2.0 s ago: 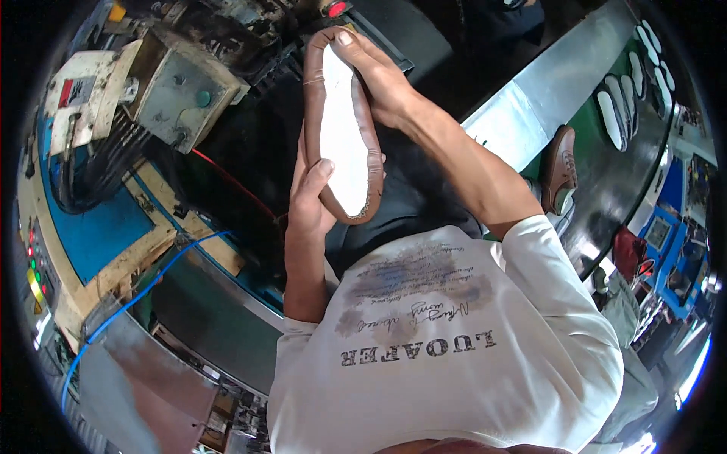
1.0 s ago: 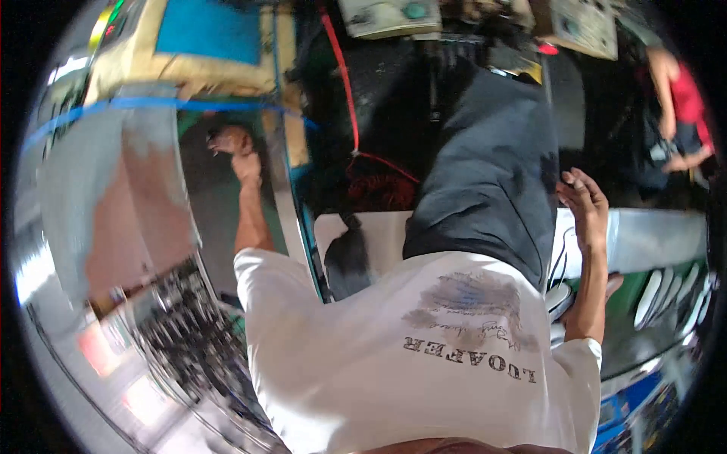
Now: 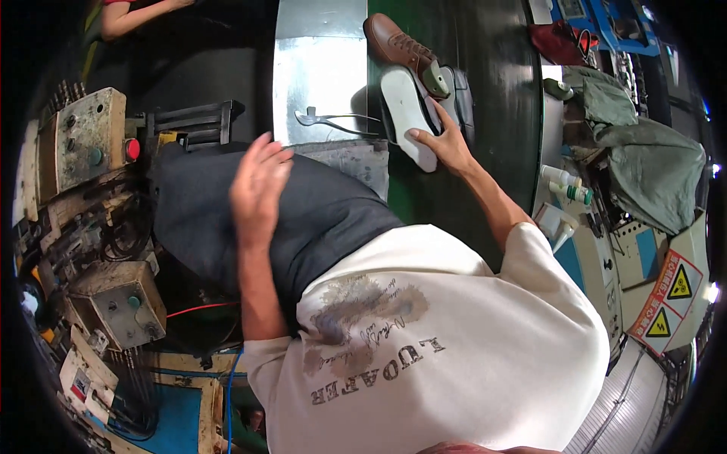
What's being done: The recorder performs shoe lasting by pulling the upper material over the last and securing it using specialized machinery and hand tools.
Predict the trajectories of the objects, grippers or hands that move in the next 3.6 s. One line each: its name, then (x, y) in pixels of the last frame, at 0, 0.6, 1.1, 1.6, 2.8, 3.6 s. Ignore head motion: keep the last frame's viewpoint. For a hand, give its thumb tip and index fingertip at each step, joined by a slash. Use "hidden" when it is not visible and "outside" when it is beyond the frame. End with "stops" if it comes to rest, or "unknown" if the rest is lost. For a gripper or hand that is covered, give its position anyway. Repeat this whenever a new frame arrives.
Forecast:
black shoe on last: (409, 116) (225, 202) (233, 252) (232, 249) (250, 215) (224, 204)
left hand: (280, 165)/(266, 137) (223, 238)/(201, 210) (181, 257)/(166, 234) (184, 250)/(167, 223) (203, 209)/(194, 200) (185, 218)/(175, 209)
right hand: (410, 133)/(425, 98) (241, 187)/(237, 170) (205, 273)/(170, 218) (210, 253)/(162, 199) (201, 207)/(197, 166) (301, 225)/(254, 234)

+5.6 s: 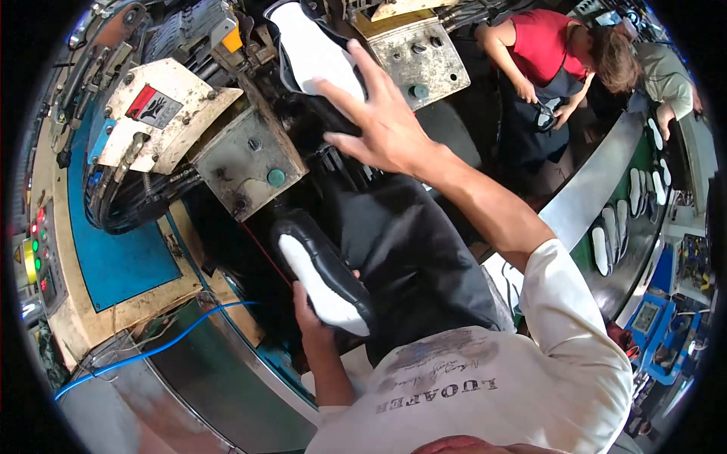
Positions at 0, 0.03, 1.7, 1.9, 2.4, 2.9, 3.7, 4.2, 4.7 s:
black shoe on last: (317, 59) (317, 62) outside outside hidden hidden hidden hidden hidden
black shoe on last: (323, 276) (328, 278) (381, 221) (376, 219) (386, 242) (417, 253) (419, 256) (422, 257) (415, 252)
metal lasting pliers: (510, 286) (510, 286) (510, 286) (510, 286) (510, 286) (510, 276) (444, 297) (446, 278) (437, 286)
left hand: (290, 284)/(324, 260) (297, 283)/(329, 263) (352, 219)/(365, 206) (345, 217)/(362, 206) (370, 238)/(366, 218) (425, 283)/(396, 247) (425, 296)/(396, 256) (418, 283)/(398, 255) (426, 292)/(396, 259)
right hand: (345, 140)/(329, 87) (350, 144)/(339, 86) (274, 47)/(255, 12) (269, 44)/(253, 12) (434, 147)/(427, 117) (505, 280)/(513, 269) (449, 298)/(457, 294) (449, 288)/(453, 278) (438, 294)/(446, 288)

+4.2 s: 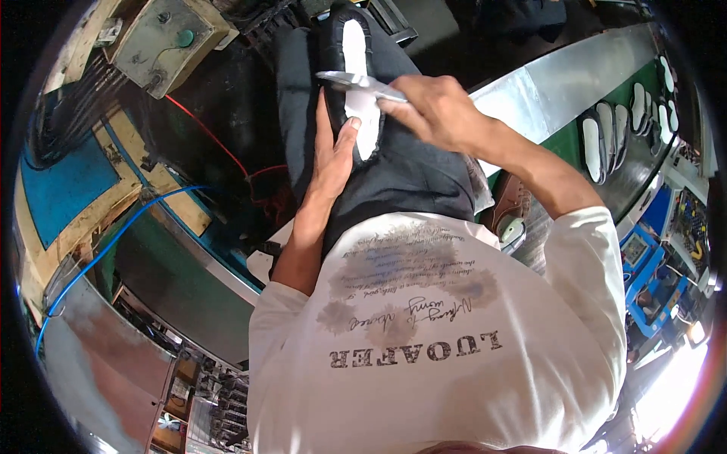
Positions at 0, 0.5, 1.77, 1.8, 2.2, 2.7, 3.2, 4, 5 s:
black shoe on last: (356, 86) (350, 84) (354, 89) (355, 90) (353, 90) (353, 88) (343, 70) hidden hidden
metal lasting pliers: (366, 85) (359, 104) (368, 91) (367, 81) (368, 45) (418, 61) (493, 123) stops
left hand: (353, 121)/(329, 90) (368, 135)/(329, 98) (365, 121)/(334, 82) (365, 121)/(333, 82) (366, 127)/(332, 87) (363, 135)/(324, 83) (317, 147)/(313, 117) (148, 212)/(142, 206) (493, 137)/(506, 97)
right hand: (385, 115)/(395, 107) (373, 127)/(388, 122) (404, 105)/(409, 93) (399, 97)/(405, 83) (398, 73)/(400, 60) (433, 87)/(439, 74) (488, 135)/(501, 125) (536, 130)/(543, 117) (547, 226)/(561, 223)

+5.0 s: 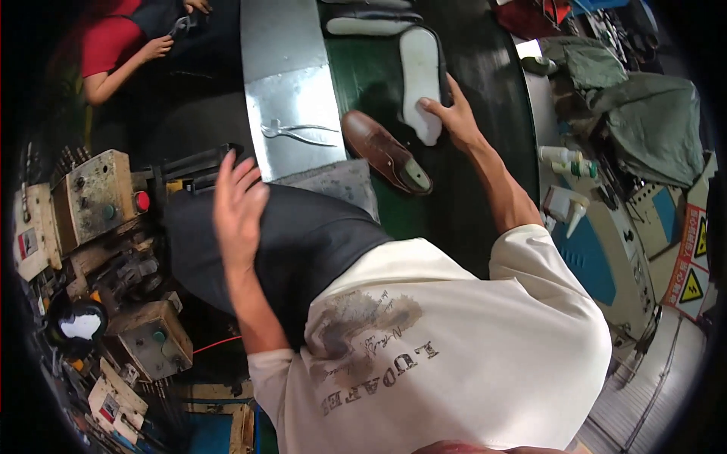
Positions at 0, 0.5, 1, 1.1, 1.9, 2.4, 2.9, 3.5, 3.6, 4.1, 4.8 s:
black shoe on last: (424, 83) (188, 230) (224, 284) (223, 284) (226, 277) (231, 257) (231, 260) (204, 303) (196, 313) (199, 262) (208, 247)
left hand: (259, 189)/(233, 156) (195, 265)/(187, 237) (182, 296)/(171, 274) (184, 294)/(173, 274) (187, 280)/(174, 266) (191, 264)/(186, 251) (195, 263)/(182, 247) (192, 336)/(167, 308) (193, 345)/(166, 320) (222, 276)/(201, 264) (175, 262)/(170, 257)
right hand: (419, 104)/(434, 75) (192, 195)/(206, 209) (204, 293)/(181, 252) (204, 296)/(177, 256) (206, 289)/(167, 253) (198, 265)/(178, 234) (189, 253)/(182, 232) (259, 282)/(207, 276) (241, 275)/(195, 296) (200, 256)/(196, 238) (262, 244)/(232, 265)

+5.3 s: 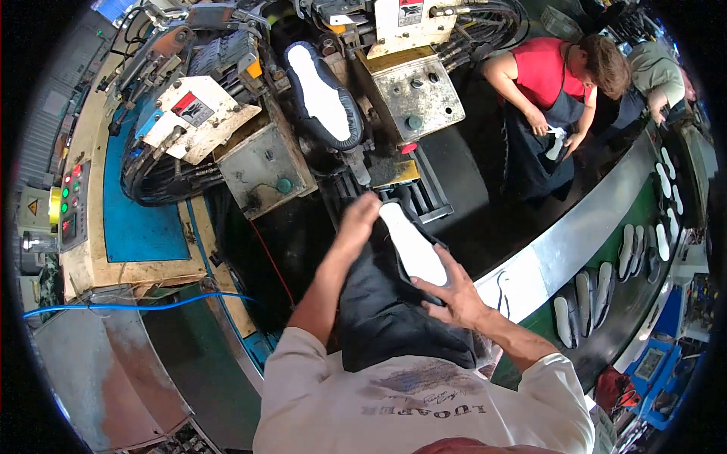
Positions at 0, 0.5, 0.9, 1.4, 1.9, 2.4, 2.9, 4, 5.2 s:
black shoe on last: (321, 96) (296, 131) (285, 268) (324, 269) (342, 226) (331, 212) (373, 239) (375, 312) (419, 295)
black shoe on last: (413, 250) (364, 95) (319, 86) (309, 71) (281, 44) (279, 42) hidden hidden hidden
metal lasting pliers: (501, 293) (501, 293) (501, 293) (501, 293) (501, 293) (501, 293) (501, 293) (506, 290) (445, 292)
left hand: (367, 198)/(370, 199) (277, 135)/(306, 125) (246, 279)/(296, 247) (296, 272)/(326, 256) (316, 224)/(346, 214) (304, 204)/(340, 201) (354, 236)/(357, 210) (349, 326)/(351, 286) (425, 301)/(415, 254)
right hand: (429, 305)/(414, 282) (379, 167)/(356, 128) (327, 146)/(308, 113) (313, 125)/(296, 96) (287, 74)/(283, 49) (281, 71)/(276, 43) (403, 241)/(387, 224) (508, 302)/(509, 297) (448, 310)/(456, 315)

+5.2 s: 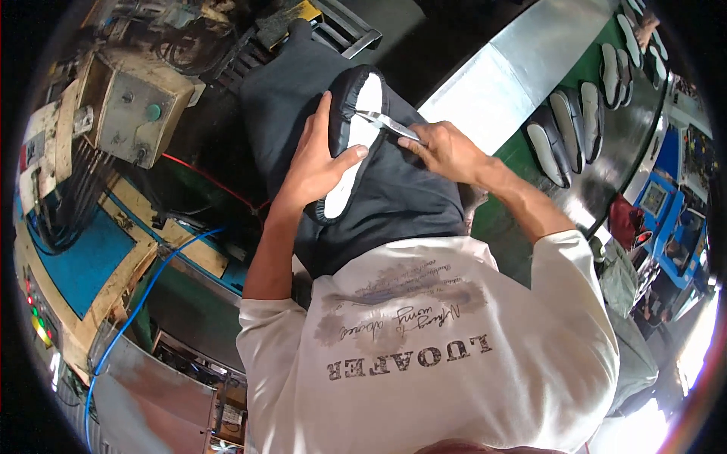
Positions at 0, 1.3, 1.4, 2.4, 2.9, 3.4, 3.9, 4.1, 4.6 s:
black shoe on last: (350, 142) (357, 145) (354, 146) (329, 109) (337, 128) (243, 207) hidden hidden hidden
metal lasting pliers: (390, 125) (375, 130) (373, 139) (388, 105) (359, 142) (385, 89) (467, 112) (517, 142) (466, 109)
left hand: (361, 147)/(324, 92) (363, 161)/(326, 114) (363, 161)/(325, 114) (302, 130)/(288, 101) (356, 174)/(304, 123) (267, 239)/(235, 208) (185, 279)/(177, 276) (176, 211)/(171, 201) (254, 81)/(258, 63)
right hand: (400, 147)/(415, 151) (417, 125)/(422, 109) (420, 134)/(421, 118) (368, 135)/(379, 146) (395, 149)/(396, 133) (408, 121)/(407, 103) (461, 125)/(470, 115) (507, 145)/(521, 137) (422, 253)/(454, 239)

